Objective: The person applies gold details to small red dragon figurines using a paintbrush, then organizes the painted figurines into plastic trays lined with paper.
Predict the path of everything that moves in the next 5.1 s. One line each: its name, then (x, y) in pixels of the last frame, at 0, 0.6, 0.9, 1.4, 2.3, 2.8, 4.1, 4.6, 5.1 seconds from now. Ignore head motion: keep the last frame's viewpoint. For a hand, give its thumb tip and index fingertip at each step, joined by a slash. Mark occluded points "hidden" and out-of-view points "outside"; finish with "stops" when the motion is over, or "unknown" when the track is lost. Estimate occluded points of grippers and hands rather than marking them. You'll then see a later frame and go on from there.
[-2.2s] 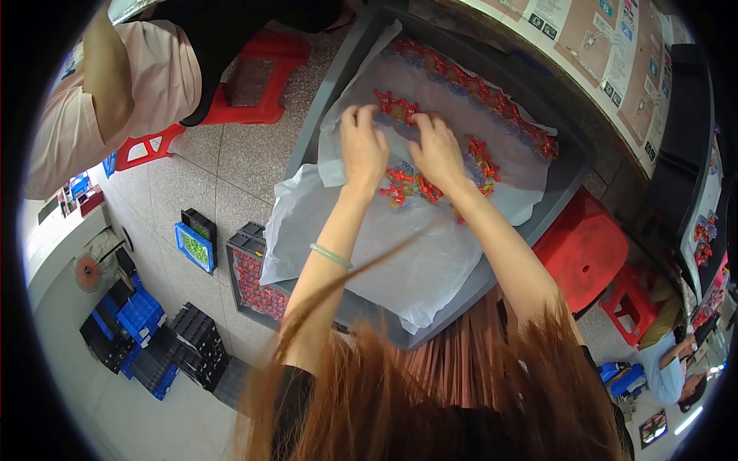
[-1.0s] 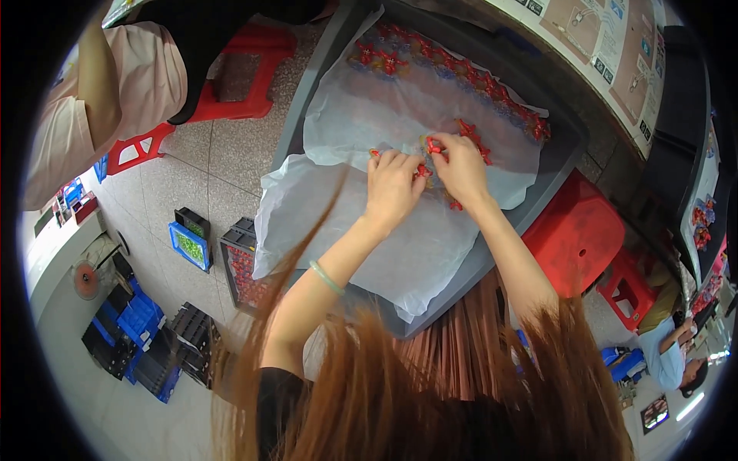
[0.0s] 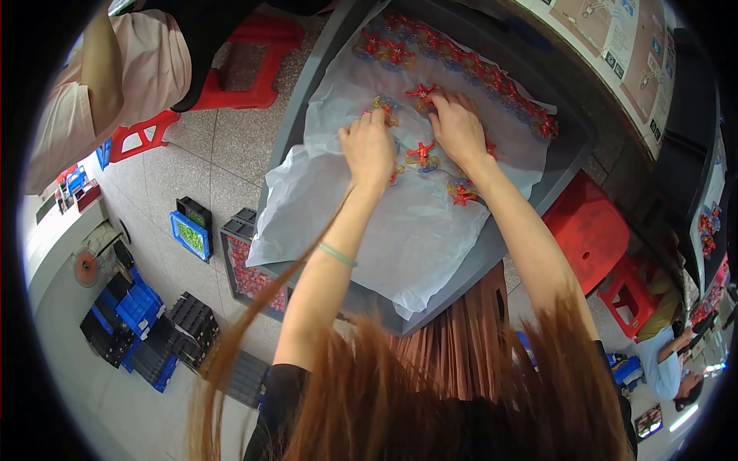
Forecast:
red dragon figurine: (422, 96) (445, 104) (460, 93) (440, 78) stops
red dragon figurine: (382, 111) (413, 90) (431, 79) (417, 67) stops
red dragon figurine: (422, 156) (422, 156) (422, 156) (422, 156) (441, 127) (409, 106) (463, 90) stops
red dragon figurine: (483, 145) (483, 145) (483, 145) (483, 145) (463, 122) (456, 121) (480, 103) stops
red dragon figurine: hidden hidden hidden hidden hidden hidden (474, 171) (469, 173) (440, 138)
red dragon figurine: hidden hidden hidden hidden hidden hidden (479, 153) (474, 144) (473, 135)
left hand: (385, 124)/(382, 120) (385, 123)/(377, 119) (410, 100)/(417, 93) (403, 90)/(414, 81) (425, 144)/(429, 128) (388, 123)/(394, 108) (451, 115)/(462, 103) (457, 165)/(453, 153) (425, 157)/(428, 144)
right hand: (433, 115)/(433, 96) (443, 123)/(447, 113) (459, 112)/(463, 104) (437, 94)/(437, 86) (463, 138)/(467, 126) (455, 140)/(457, 131) (488, 122)/(495, 118) (482, 146)/(484, 140) (466, 151)/(471, 143)

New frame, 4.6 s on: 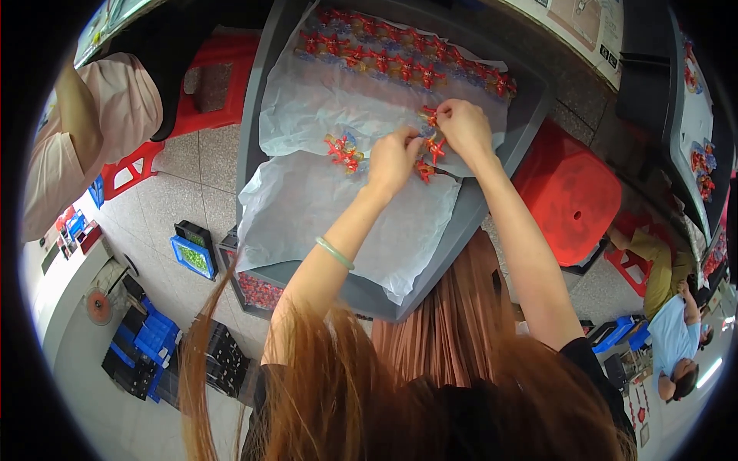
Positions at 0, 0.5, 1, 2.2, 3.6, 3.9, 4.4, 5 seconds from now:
red dragon figurine: (432, 148) (394, 118) (414, 114) (447, 87) stops
red dragon figurine: (431, 118) (428, 109) (460, 119) (468, 96) stops
red dragon figurine: (423, 171) (423, 171) (423, 171) (423, 165) (484, 115) stops
red dragon figurine: (352, 161) (352, 161) (352, 161) hidden (349, 158) (386, 163) (434, 172) (441, 153)
red dragon figurine: (338, 146) (338, 146) (338, 146) hidden (337, 147) (342, 153) (351, 163) (361, 185)
left hand: (418, 141)/(413, 131) (383, 139)/(384, 126) (404, 139)/(413, 128) (361, 147)/(366, 131) (328, 146)/(332, 140) (351, 133)/(342, 135) (356, 183)/(355, 176) (366, 199)/(368, 191)
right hand: (440, 118)/(443, 113) (424, 126)/(427, 118) (463, 131)/(468, 123) (431, 167)/(435, 162) (370, 159)/(371, 151) (358, 164)/(360, 156) (447, 180)/(451, 175) (454, 163)/(457, 155)

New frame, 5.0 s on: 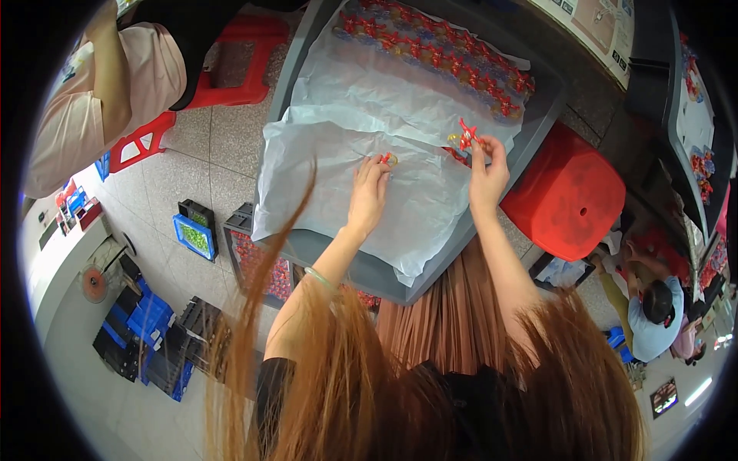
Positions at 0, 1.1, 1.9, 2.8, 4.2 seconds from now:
red dragon figurine: (465, 137) (361, 60) (351, 60) stops
red dragon figurine: (386, 160) (333, 48) hidden hidden (335, 50)
left hand: (388, 177)/(390, 170) (336, 70)/(338, 62) (269, 29)/(269, 12) unknown
right hand: (475, 148)/(478, 141) (370, 64)/(374, 62) outside unknown

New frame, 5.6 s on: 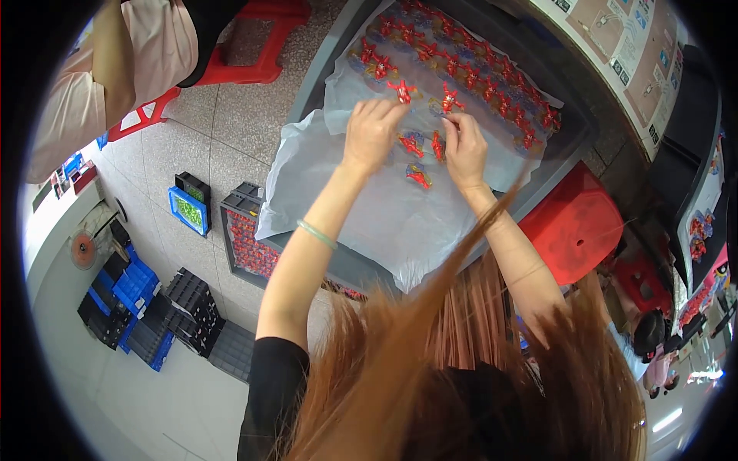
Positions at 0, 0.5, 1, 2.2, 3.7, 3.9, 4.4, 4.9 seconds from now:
red dragon figurine: (402, 92) (403, 75) stops
red dragon figurine: (449, 101) (430, 89) (424, 83) stops
red dragon figurine: (437, 145) hidden hidden (436, 151) (465, 114) stops
red dragon figurine: hidden (376, 156) (376, 156) (376, 156) (375, 73) (377, 95) (382, 155) (387, 153)
red dragon figurine: (419, 176) (419, 176) (419, 176) (419, 176) (419, 176) (419, 176) (415, 176) (494, 170)
left hand: (397, 118)/(403, 107) (393, 100)/(402, 92) (376, 82)/(384, 69) (421, 143)/(417, 129) (388, 76)/(368, 69) (403, 83)/(399, 64) (377, 159)/(375, 147) (396, 170)/(392, 161)
right hand: (445, 123)/(449, 122) (426, 110)/(429, 109) (416, 104)/(420, 95) (475, 150)/(480, 134) (454, 122)/(468, 114) (458, 121)/(472, 112) (415, 187)/(421, 175) (498, 170)/(498, 159)

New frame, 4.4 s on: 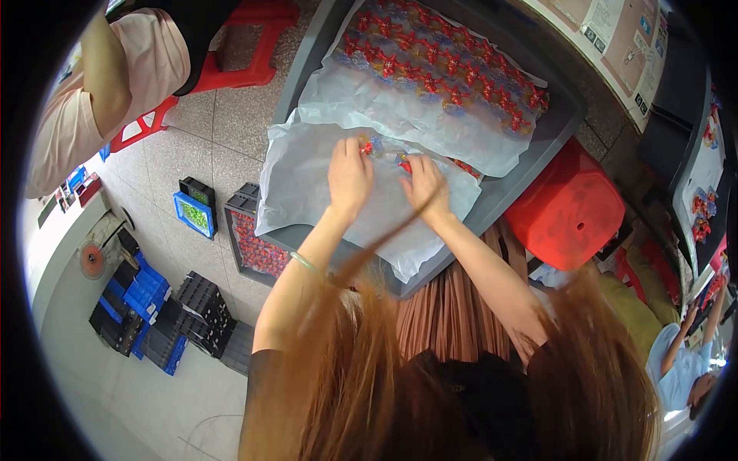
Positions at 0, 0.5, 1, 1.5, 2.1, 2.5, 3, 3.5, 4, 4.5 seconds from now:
red dragon figurine: (369, 146) (373, 144) (466, 113) (478, 126) (467, 117) hidden hidden hidden hidden hidden
red dragon figurine: (405, 165) (483, 154) (489, 145) (488, 143) (478, 128) hidden hidden hidden hidden hidden
left hand: (365, 150)/(362, 139) (384, 160)/(380, 152) (452, 134)/(461, 128) (458, 126)/(464, 114) (449, 145)/(458, 126) (414, 291)/(417, 281) (420, 304)/(421, 290) (442, 327)/(445, 312) (442, 307)/(445, 292) (342, 317)/(345, 301)
right hand: (405, 176)/(411, 164) (486, 154)/(486, 143) (500, 145)/(500, 141) (488, 135)/(496, 135) (486, 127)/(487, 128) (500, 223)/(506, 220) (480, 305)/(495, 298) (500, 316)/(502, 303) (478, 307)/(471, 300) (583, 296)/(584, 287)

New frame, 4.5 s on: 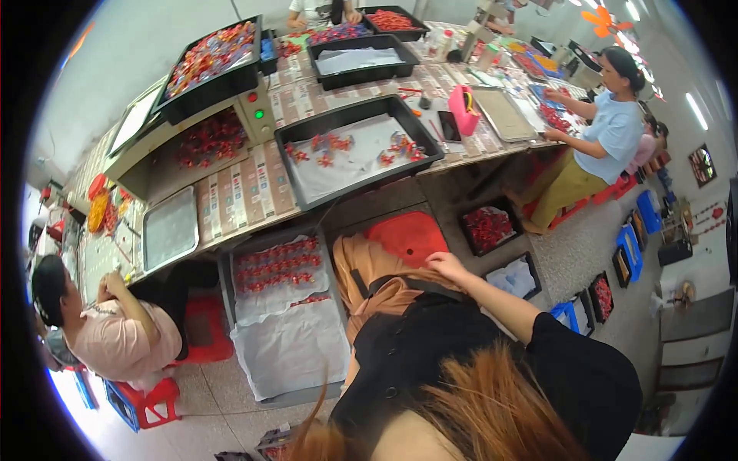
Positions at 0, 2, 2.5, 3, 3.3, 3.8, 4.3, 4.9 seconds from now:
left hand: (318, 403)/(316, 396) (383, 137)/(399, 131) unknown
right hand: (429, 264)/(426, 262) (446, 88)/(439, 72) (484, 112)/(479, 95) (404, 115)/(401, 108) (355, 145)/(349, 144) (387, 156)/(384, 154) (390, 153)/(387, 149) (443, 127)/(443, 127)

